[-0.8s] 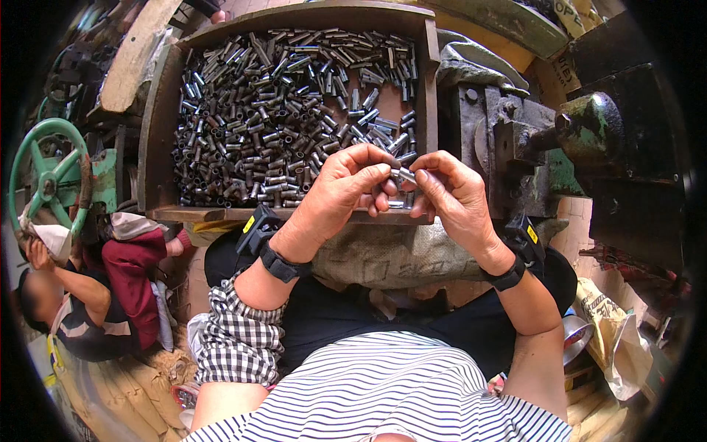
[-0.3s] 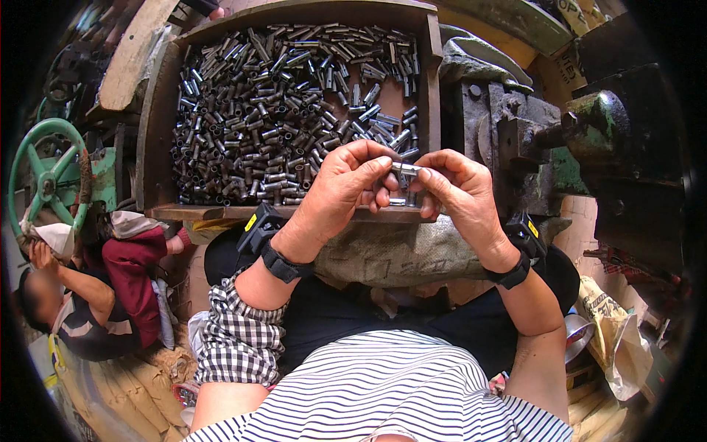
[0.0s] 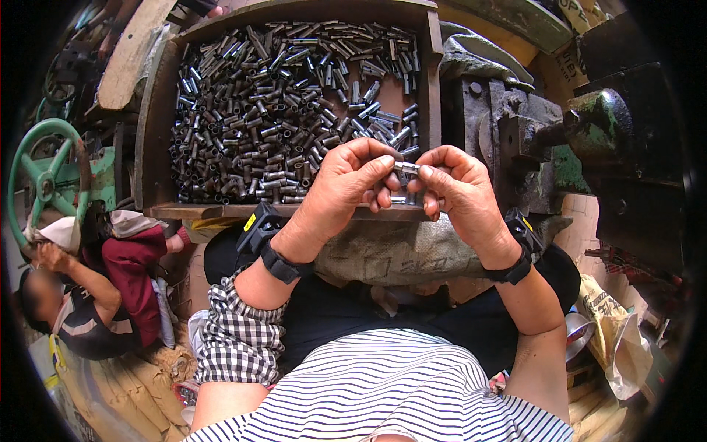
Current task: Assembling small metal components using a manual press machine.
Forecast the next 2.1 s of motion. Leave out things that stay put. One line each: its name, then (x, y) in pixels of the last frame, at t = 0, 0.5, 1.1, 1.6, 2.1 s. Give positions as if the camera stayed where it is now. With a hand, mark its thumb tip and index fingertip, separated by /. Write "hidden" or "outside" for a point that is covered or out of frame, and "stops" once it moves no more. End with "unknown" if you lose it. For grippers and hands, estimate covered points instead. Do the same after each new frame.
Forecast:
silver metal pin: (408, 167) (408, 221) hidden hidden hidden
dark metal sleeve: hidden hidden (328, 153) (342, 149) (355, 144)
left hand: (388, 158)/(395, 158) (413, 236)/(416, 211) (345, 161)/(348, 154) (358, 172)/(347, 166) (372, 151)/(365, 149)
right hand: (428, 166)/(422, 165) (423, 212)/(421, 207) (411, 145)/(405, 138) (413, 168)/(417, 151) (414, 170)/(413, 154)

